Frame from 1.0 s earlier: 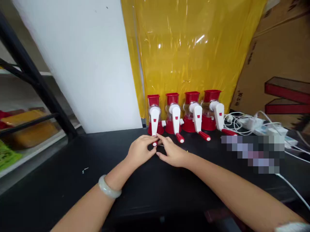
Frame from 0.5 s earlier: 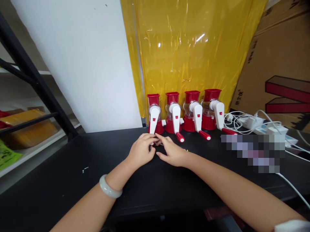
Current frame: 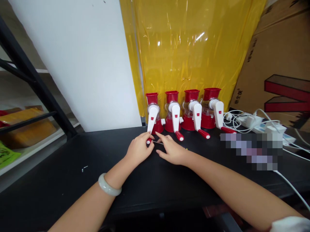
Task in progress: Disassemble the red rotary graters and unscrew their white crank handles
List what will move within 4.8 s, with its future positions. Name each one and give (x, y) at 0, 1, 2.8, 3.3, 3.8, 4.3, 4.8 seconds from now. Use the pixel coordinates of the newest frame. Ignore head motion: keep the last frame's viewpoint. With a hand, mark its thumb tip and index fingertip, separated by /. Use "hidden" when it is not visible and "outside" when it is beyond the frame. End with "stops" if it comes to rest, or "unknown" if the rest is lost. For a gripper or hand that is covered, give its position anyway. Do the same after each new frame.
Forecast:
white crank handle with red grip: (151, 124) (151, 124) (151, 124) (151, 123) (156, 126) (155, 127) (145, 128)
black and yellow screwdriver: (170, 147) (173, 148) hidden (190, 148) stops
left hand: (134, 145)/(137, 143) (133, 145)/(137, 142) (134, 144)/(137, 142) (135, 142)/(135, 133) (143, 119)/(128, 106) (143, 111)/(128, 103) (137, 114)/(124, 103)
right hand: (141, 154)/(139, 135) (155, 151)/(145, 145) unknown

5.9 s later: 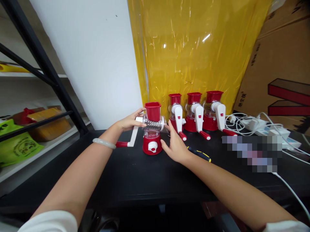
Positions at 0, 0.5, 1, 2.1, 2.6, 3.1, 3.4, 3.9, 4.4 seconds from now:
white crank handle with red grip: (134, 135) (134, 135) (135, 132) (117, 127) (119, 126) (118, 126) (119, 126) (124, 129) (137, 134)
red grater base with white knob: (153, 146) (153, 146) (152, 146) (133, 137) (132, 137) (132, 137) (132, 137) (144, 139) (154, 153)
clear plastic grater housing: (154, 124) (153, 125) (154, 125) (131, 113) (131, 114) (130, 114) (131, 115) (138, 114) (156, 125)
red food pusher: (153, 111) (153, 112) (151, 112) (151, 120) (150, 125) (146, 124) (147, 124) (145, 122) (143, 120)
perforated metal grater drum: (155, 124) (153, 126) (155, 126) (134, 116) (135, 117) (134, 117) (134, 116) (142, 116) (158, 127)
left hand: (129, 128)/(134, 113) (131, 131)/(126, 117) (131, 136)/(126, 126) (113, 127)/(104, 123) (114, 128)/(105, 124) (114, 128)/(105, 123) (115, 128)/(105, 124) (120, 128)/(114, 122) (133, 141)/(128, 127)
right hand: (146, 143)/(153, 122) (145, 123)/(144, 109) (128, 114)/(140, 113) (130, 120)/(135, 116) (128, 129)/(135, 125) (131, 130)/(133, 126) (131, 130)/(133, 125) (137, 120)/(139, 118) (143, 139)/(142, 133)

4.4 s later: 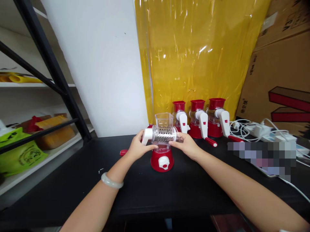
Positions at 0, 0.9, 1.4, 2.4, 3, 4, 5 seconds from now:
white crank handle with red grip: (144, 140) (144, 139) (144, 139) (144, 139) (143, 142) hidden (137, 162)
red grater base with white knob: (162, 160) (162, 160) (161, 160) (163, 160) (164, 158) (162, 156) (157, 155)
clear plastic grater housing: (164, 131) (164, 132) (163, 133) (163, 133) (164, 132) (165, 130) (157, 131)
perforated metal grater drum: (165, 134) (165, 135) (165, 135) (165, 136) (165, 135) (168, 134) (174, 135)
left hand: (140, 148)/(134, 133) (132, 139)/(132, 133) (132, 138)/(133, 134) stops
right hand: (152, 146)/(150, 139) (154, 144)/(155, 145) (153, 145)/(158, 146) (153, 145)/(157, 146) (153, 144)/(156, 145) (157, 142)/(159, 143) (170, 133)/(169, 140)

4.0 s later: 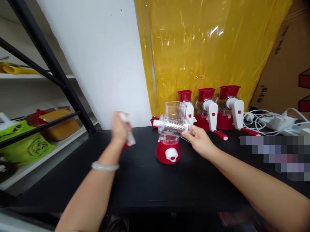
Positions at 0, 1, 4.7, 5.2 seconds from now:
red grater base with white knob: (168, 152) (163, 151) (163, 151) (162, 155)
clear plastic grater housing: (173, 121) (163, 122) stops
right hand: (161, 135)/(165, 136) (177, 124)/(176, 132) (148, 119)/(147, 118) (134, 106)/(135, 106)

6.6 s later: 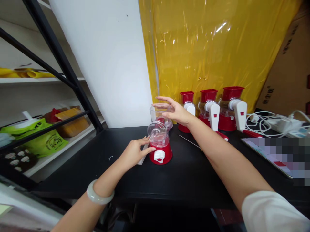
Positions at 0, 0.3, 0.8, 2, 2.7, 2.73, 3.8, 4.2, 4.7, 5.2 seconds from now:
red grater base with white knob: (160, 153) (160, 153) (147, 133) (125, 131) (123, 128) stops
clear plastic grater housing: (159, 126) (159, 126) (185, 111) (167, 134) (166, 134) (166, 134) (166, 136) (167, 134) (167, 131) (162, 129)
left hand: (138, 151)/(137, 142) (144, 152)/(142, 130) (127, 132)/(123, 115) (112, 127)/(99, 127) (111, 125)/(99, 126) (111, 125)/(99, 126) (126, 123)/(120, 118) (135, 140)/(134, 133) (136, 146)/(136, 140) (136, 149)/(135, 142)
right hand: (143, 117)/(139, 102) (140, 121)/(140, 100) (164, 97)/(167, 79) (147, 132)/(143, 116) (147, 133)/(142, 118) (147, 133)/(142, 118) (148, 135)/(143, 119) (145, 132)/(145, 120) (145, 122)/(149, 117) (143, 126)/(147, 115)

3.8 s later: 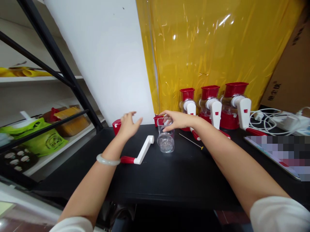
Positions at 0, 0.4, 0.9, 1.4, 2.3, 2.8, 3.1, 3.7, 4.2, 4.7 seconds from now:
white crank handle with red grip: (143, 151) (143, 151) (141, 153) (139, 157) (138, 158) (138, 158) (138, 158) (137, 159) (137, 158) (132, 145)
clear plastic grater housing: (166, 135) (167, 133) (167, 130) (162, 128) (157, 126) (154, 125) (154, 125) (152, 122) stops
black and yellow screwdriver: (202, 148) (202, 148) (202, 148) (202, 148) (202, 148) (202, 148) (202, 148) (202, 148) (194, 148) (177, 142)
left hand: (124, 122)/(118, 116) (134, 139)/(133, 132) (135, 145)/(136, 139) (135, 148)/(134, 141) (137, 152)/(139, 142) (137, 151)/(139, 139) (137, 150)/(138, 138) (134, 151)/(134, 140) (134, 148)/(134, 141) (129, 139)/(131, 132)
right hand: (147, 134)/(142, 118) (144, 131)/(144, 119) (143, 120)/(148, 115) (142, 124)/(146, 114) (147, 126)/(141, 114) (149, 128)/(140, 116) (151, 128)/(141, 117) (180, 131)/(185, 133) (179, 152)/(182, 151) (167, 150)/(169, 151)

